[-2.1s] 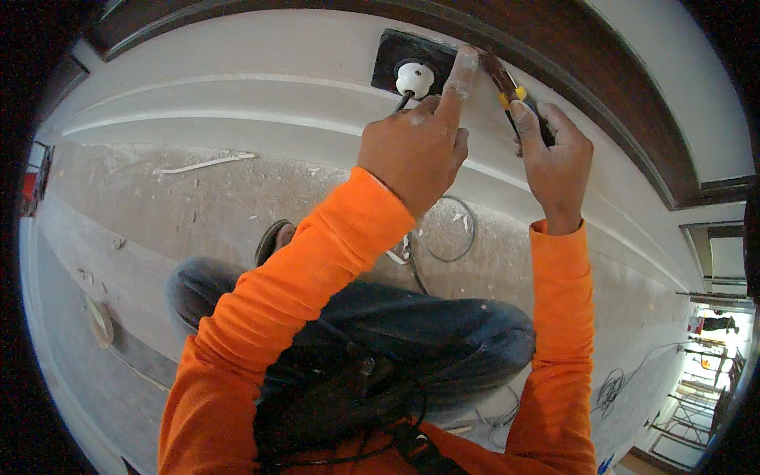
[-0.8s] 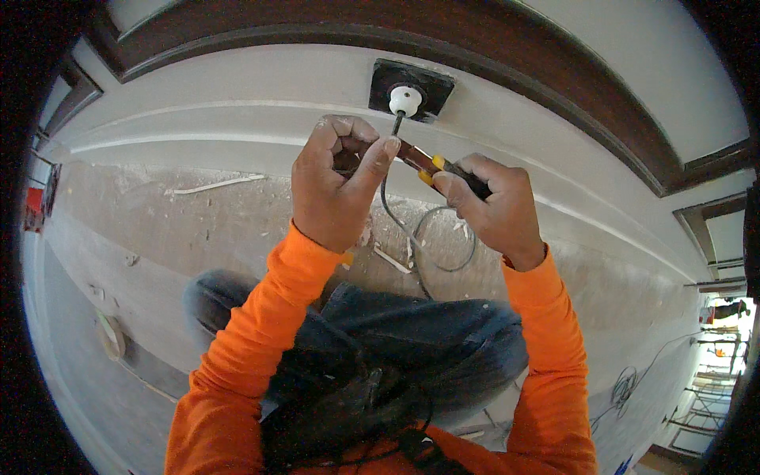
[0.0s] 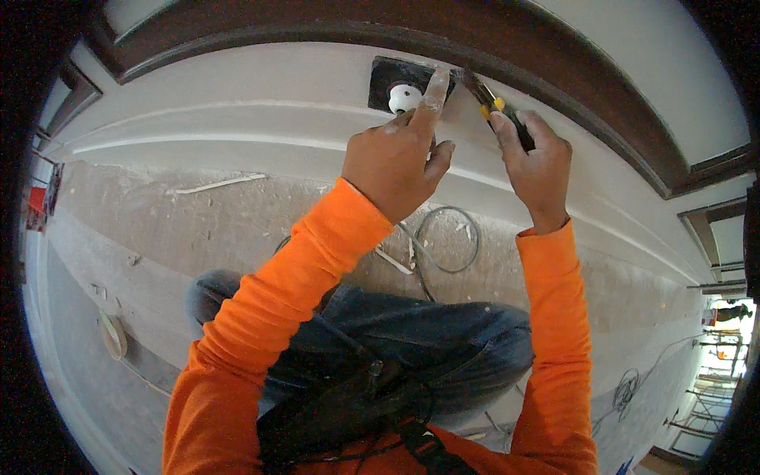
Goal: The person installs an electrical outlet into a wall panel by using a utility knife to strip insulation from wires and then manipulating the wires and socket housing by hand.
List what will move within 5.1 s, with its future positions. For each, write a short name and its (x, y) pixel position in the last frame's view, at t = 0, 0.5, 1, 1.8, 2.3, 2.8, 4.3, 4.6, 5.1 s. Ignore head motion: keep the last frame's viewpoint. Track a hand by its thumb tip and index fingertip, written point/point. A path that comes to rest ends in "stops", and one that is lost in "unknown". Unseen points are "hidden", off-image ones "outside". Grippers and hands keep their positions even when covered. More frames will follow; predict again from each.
yellow and black utility knife: (495, 109) (497, 104) (495, 103) (490, 99) (480, 175) (502, 106) (370, 130) (319, 140) (383, 196)
small crumpled stained rag: hidden hidden hidden (434, 231) hidden hidden (370, 258) (339, 271) (232, 253)
left hand: (447, 147)/(437, 83) (471, 155)/(444, 101) (468, 156)/(436, 79) (483, 159)/(430, 82) (386, 165)/(381, 155) (441, 128)/(421, 77) (357, 165)/(317, 114) (305, 177)/(269, 131) (217, 175)/(214, 163)
right hand: (495, 119)/(507, 125) (495, 112)/(507, 119) (492, 116)/(507, 114) (485, 115)/(505, 107) (481, 188)/(500, 179) (502, 122)/(523, 120) (372, 148)/(409, 144) (321, 162)/(360, 158) (383, 212)/(410, 206)

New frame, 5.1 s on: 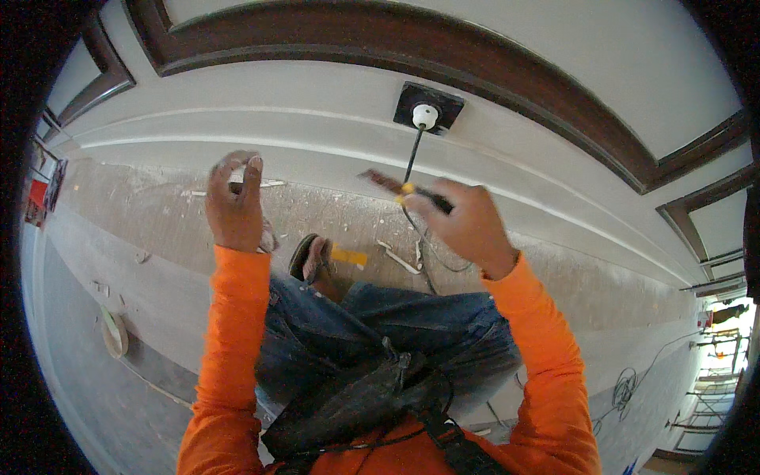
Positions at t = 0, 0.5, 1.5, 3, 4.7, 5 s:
yellow and black utility knife: (408, 190) (484, 106) (470, 101) (496, 128) (488, 205) (519, 176)
small crumpled stained rag: (268, 237) (321, 229) (440, 211) (412, 218) (432, 261) hidden
left hand: (262, 166)/(258, 157) (445, 146)/(432, 121) (473, 141)/(422, 89) (440, 141)/(425, 116) (447, 191)/(444, 197) (438, 210)/(428, 210)
right hand: (410, 201)/(428, 200) (486, 117)/(506, 112) (474, 114)/(492, 111) (497, 142)/(513, 139) (488, 207)/(499, 217) (515, 185)/(521, 180)

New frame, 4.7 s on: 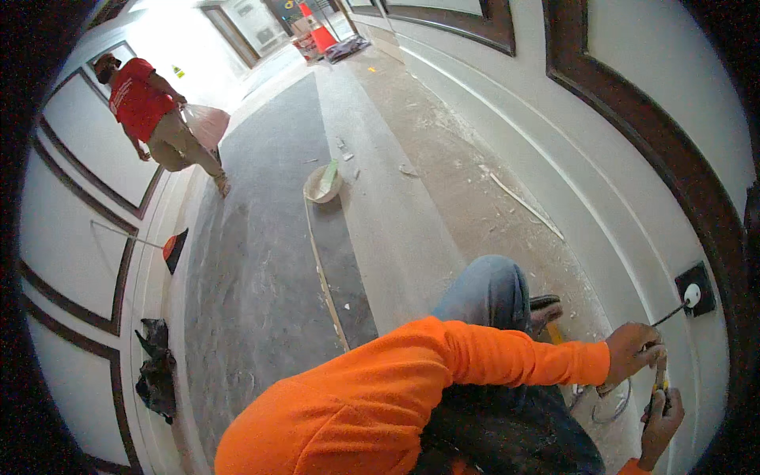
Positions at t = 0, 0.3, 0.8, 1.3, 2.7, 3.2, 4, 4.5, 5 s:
yellow and black utility knife: (661, 386) (690, 383) (716, 334) (719, 327) (718, 329) (715, 343) (707, 336) (709, 326) (709, 333)
left hand: (658, 353)/(651, 355) (636, 360)/(630, 354) (673, 367)/(699, 309) (678, 361)/(704, 303) (675, 358)/(696, 311) (672, 361)/(688, 319) (679, 333)/(704, 286) (675, 346)/(703, 295) (674, 354)/(704, 302)
right hand: (661, 387)/(657, 401) (684, 387)/(688, 388) (710, 346)/(721, 348) (714, 336)/(724, 340) (714, 338)/(722, 341) (713, 359)/(723, 351) (702, 351)/(716, 342) (708, 346)/(718, 330) (704, 349)/(717, 335)

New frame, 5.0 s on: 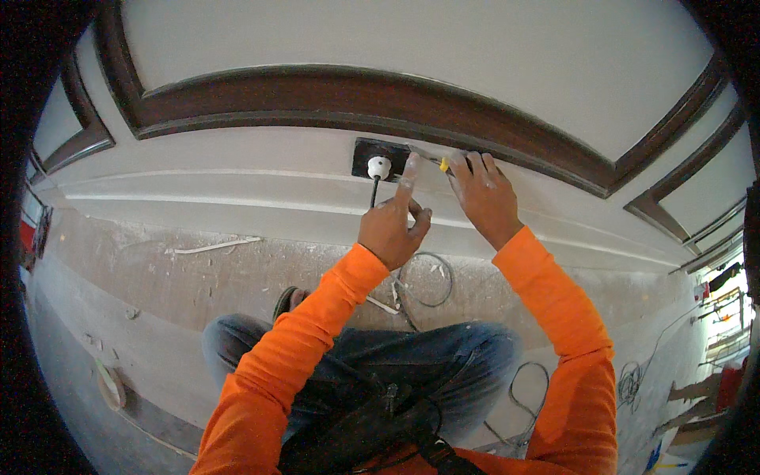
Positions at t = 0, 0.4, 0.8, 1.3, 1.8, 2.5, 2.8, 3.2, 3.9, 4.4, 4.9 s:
yellow and black utility knife: (445, 166) (441, 167) (434, 167) (401, 164) (496, 156) (471, 152) (518, 181) (517, 182) (518, 177) (524, 180) (528, 182)
small crumpled stained rag: hidden hidden hidden hidden (409, 206) (391, 241) (427, 276) (402, 251) (462, 255) (390, 243) (421, 267)
left hand: (425, 216)/(407, 158) (427, 217)/(408, 160) (422, 216)/(406, 163) (380, 178)/(362, 155) (425, 152)/(423, 144) (409, 190)/(411, 176) (440, 220)/(442, 205) (423, 180)/(368, 141) (479, 187)/(450, 159) (401, 170)/(355, 142) (433, 187)/(414, 155)
right hand: (455, 178)/(455, 158) (450, 180)/(455, 159) (444, 181)/(450, 161) (415, 182)/(422, 167) (488, 176)/(507, 164) (471, 174)/(482, 161) (509, 190)/(513, 185) (507, 190)/(509, 188) (509, 183)/(510, 180) (514, 186)/(514, 186) (516, 185)/(514, 185)

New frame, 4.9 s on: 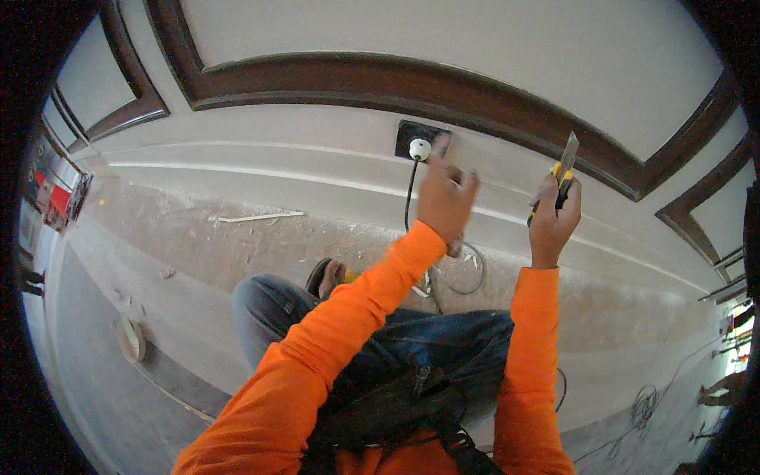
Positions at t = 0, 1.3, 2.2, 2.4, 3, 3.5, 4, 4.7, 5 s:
yellow and black utility knife: (563, 176) (558, 172) (555, 171) (556, 173) (557, 175) (537, 172) (534, 172) (450, 171) (441, 174)
small crumpled stained rag: (455, 247) (498, 241) (481, 232) (488, 238) (458, 259) hidden hidden (375, 270) (372, 283)
left hand: (472, 172)/(456, 140) (514, 178)/(495, 162) (507, 176)/(470, 147) (515, 182)/(479, 148) (474, 197)/(463, 195) (471, 182)/(439, 132) (459, 199)/(451, 140) (410, 218)/(412, 212) (405, 233)/(402, 234)
right hand: (551, 177)/(549, 178) (548, 176)/(548, 180) (543, 175)/(543, 176) (544, 176)/(545, 177) (543, 178)/(545, 179) (527, 180)/(530, 179) (525, 180)/(529, 180) (446, 183)/(453, 169) (439, 182)/(445, 167)

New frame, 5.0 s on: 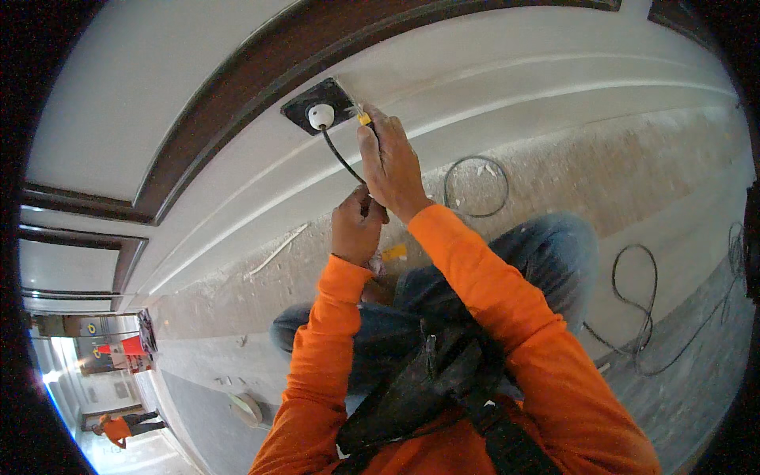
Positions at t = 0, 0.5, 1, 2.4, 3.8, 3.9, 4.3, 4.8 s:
yellow and black utility knife: (365, 120) (353, 116) (369, 131) (391, 103) (397, 97) (398, 92) (393, 70) (394, 71)
left hand: (378, 198)/(380, 198) (391, 208)/(386, 207) (386, 208)/(384, 204) (389, 201)/(387, 193) (402, 203)/(398, 194) stops
right hand: (365, 132)/(368, 109) (355, 129)/(361, 110) (370, 142)/(373, 122) (387, 113)/(394, 106) (395, 100)/(401, 83) (396, 106)/(404, 87) (394, 93)/(371, 70) (396, 91)/(367, 78)

